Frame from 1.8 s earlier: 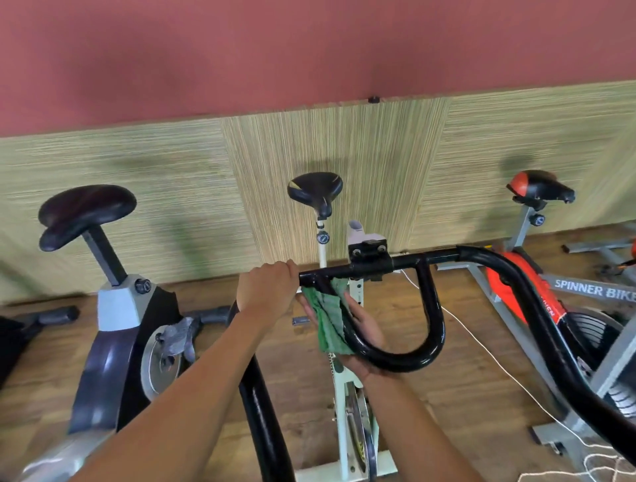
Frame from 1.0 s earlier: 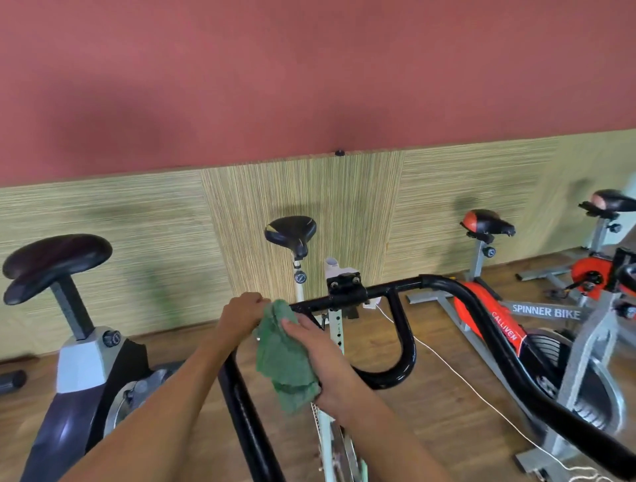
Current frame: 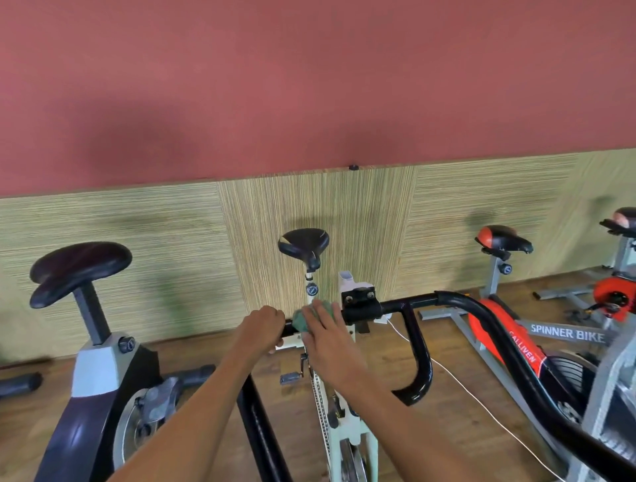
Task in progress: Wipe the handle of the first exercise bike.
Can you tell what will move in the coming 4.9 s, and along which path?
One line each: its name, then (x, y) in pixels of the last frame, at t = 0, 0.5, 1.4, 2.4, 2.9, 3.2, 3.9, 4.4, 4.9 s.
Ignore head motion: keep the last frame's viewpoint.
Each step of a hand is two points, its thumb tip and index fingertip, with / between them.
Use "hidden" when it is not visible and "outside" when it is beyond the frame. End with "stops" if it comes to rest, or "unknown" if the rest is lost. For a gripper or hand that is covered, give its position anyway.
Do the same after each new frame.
green cleaning cloth: (308, 317) (395, 313) (333, 316) (405, 293) (418, 282) (445, 282) (473, 320) (474, 320) (501, 378)
left hand: (278, 320)/(277, 331) (275, 312)/(275, 329) (277, 312)/(276, 325) (330, 299)/(330, 315) (322, 294)/(320, 295) (422, 281)/(418, 282) (411, 293)/(406, 297) stops
right hand: (312, 346)/(308, 328) (394, 302)/(395, 288) (341, 327)/(328, 306) (415, 292)/(405, 287) (415, 274)/(410, 277) (430, 273)/(424, 273) (455, 283)/(449, 291) (465, 286)/(455, 290) (538, 354)/(520, 347)

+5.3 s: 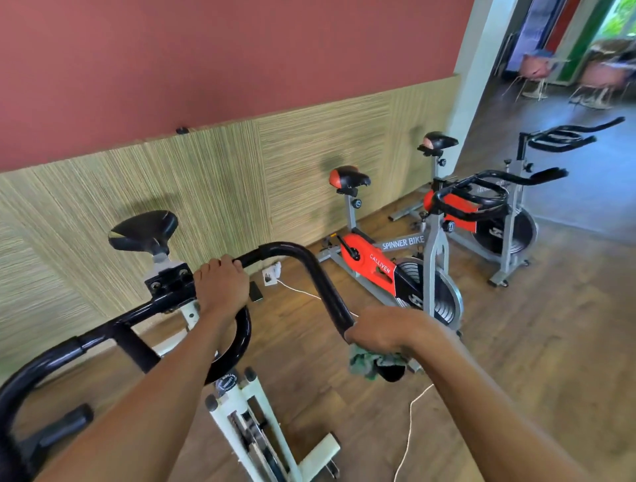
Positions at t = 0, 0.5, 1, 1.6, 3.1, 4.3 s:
green cleaning cloth: (370, 362) (380, 372) (332, 291) (278, 249) (405, 294) (322, 326)
left hand: (232, 262)/(228, 265) (233, 262)/(228, 265) (233, 262)/(229, 264) (231, 261)/(227, 267) (260, 237)/(258, 228) (317, 283)/(323, 296)
right hand: (354, 330)/(351, 332) (355, 335)/(363, 334) (321, 263)/(316, 279) (259, 237)/(253, 247) (399, 265)/(376, 267) (315, 257)/(309, 256)

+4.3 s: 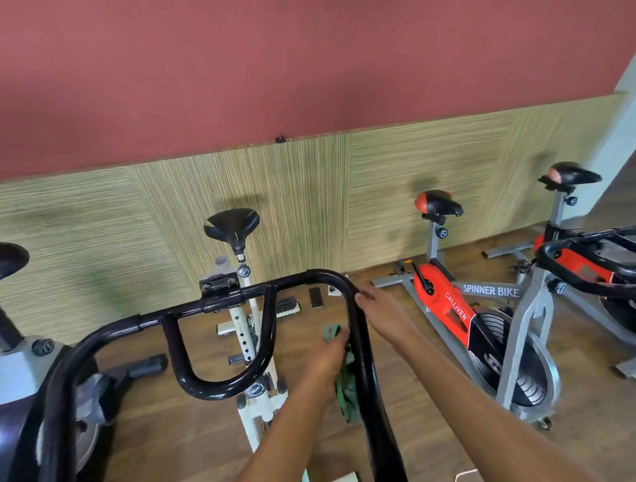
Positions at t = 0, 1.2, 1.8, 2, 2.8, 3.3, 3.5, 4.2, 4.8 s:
green cleaning cloth: (344, 376) (367, 468) (346, 314) (331, 282) (320, 288) (336, 288) (351, 341) (357, 366) (366, 417)
left hand: (350, 326)/(354, 342) (368, 371)/(383, 411) (342, 262)/(359, 286) (338, 259)/(358, 284) (300, 268)/(311, 281) (339, 266)/(350, 286) (354, 293)/(360, 311) (358, 317)/(370, 337) (367, 371)/(378, 392)
right hand: (358, 296)/(354, 291) (351, 290)/(344, 282) (346, 265)/(343, 286) (346, 257)/(341, 274) (346, 271)/(347, 288) (347, 262)/(344, 287) (344, 267)/(332, 283) (354, 296)/(351, 286) (356, 299)/(353, 286)

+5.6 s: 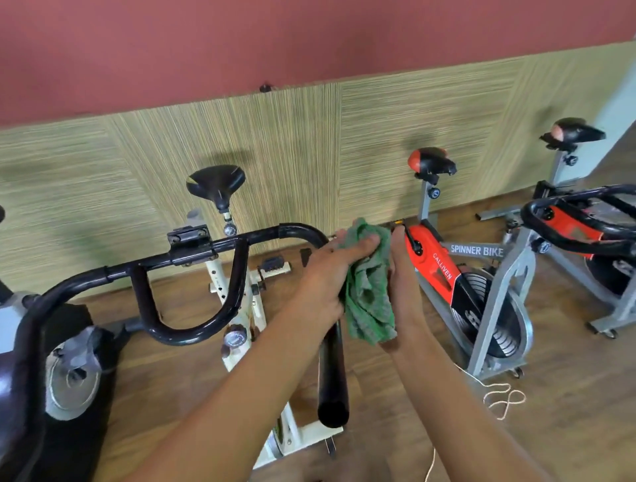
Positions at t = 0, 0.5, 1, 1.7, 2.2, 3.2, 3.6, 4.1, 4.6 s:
green cleaning cloth: (368, 283) (361, 348) (341, 357) (314, 274) (302, 236) (338, 339) (340, 305) (225, 236) (210, 254)
left hand: (379, 242)/(379, 242) (278, 229)/(268, 244) (251, 257)/(241, 267) (248, 243)/(242, 264) (241, 245)/(241, 264) (244, 246)/(240, 264) (244, 246)/(244, 266) (113, 257)/(106, 256) (95, 274)/(89, 265)
right hand: (391, 230)/(346, 234) (372, 292)/(343, 317) (328, 325)/(316, 336) (290, 210)/(296, 223) (254, 220)/(276, 239) (325, 305)/(320, 325) (326, 289)/(335, 293) (215, 240)/(225, 219) (217, 263)/(217, 234)

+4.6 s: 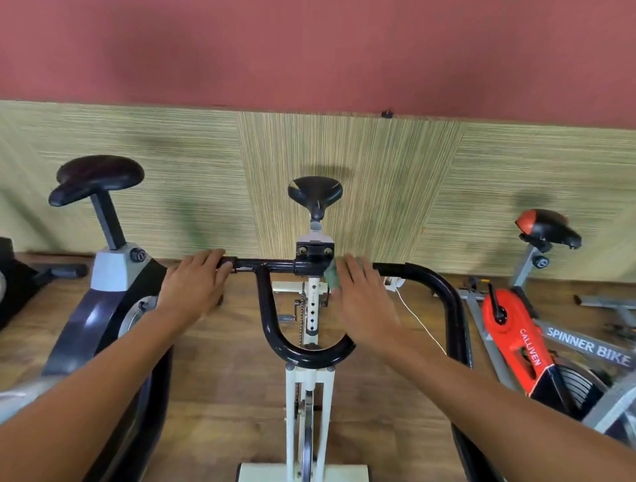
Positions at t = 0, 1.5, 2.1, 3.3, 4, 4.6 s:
green cleaning cloth: (333, 274) (287, 276) (212, 258) hidden outside (335, 287)
left hand: (228, 262)/(220, 250) (219, 257)/(221, 259) (189, 239)/(198, 245) outside/(22, 423) outside/(6, 444) (338, 240)/(306, 227)
right hand: (339, 286)/(343, 256) (323, 279)/(276, 262) (207, 257)/(212, 238) (77, 447)/(105, 464) (31, 476)/outside (340, 230)/(297, 244)

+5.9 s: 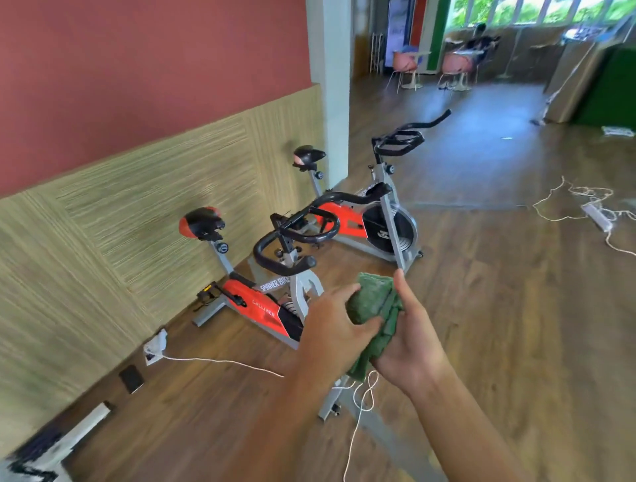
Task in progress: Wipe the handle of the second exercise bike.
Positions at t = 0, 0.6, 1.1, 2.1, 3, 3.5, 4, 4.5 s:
green cleaning cloth: (374, 316) (322, 275) (230, 191) (261, 182) (327, 217) (341, 357) (308, 398) (310, 423)
left hand: (378, 315)/(360, 280) (318, 252)/(318, 253) (254, 164)/(244, 161) (260, 162)/(268, 162) (324, 190)/(336, 191) (381, 297)/(372, 305) (327, 346)/(344, 365) (363, 393)/(354, 402)
right hand: (394, 269)/(349, 284) (344, 252)/(327, 259) (245, 164)/(248, 174) (262, 157)/(260, 168) (331, 221)/(364, 233) (333, 435)/(360, 444) (276, 480)/outside outside

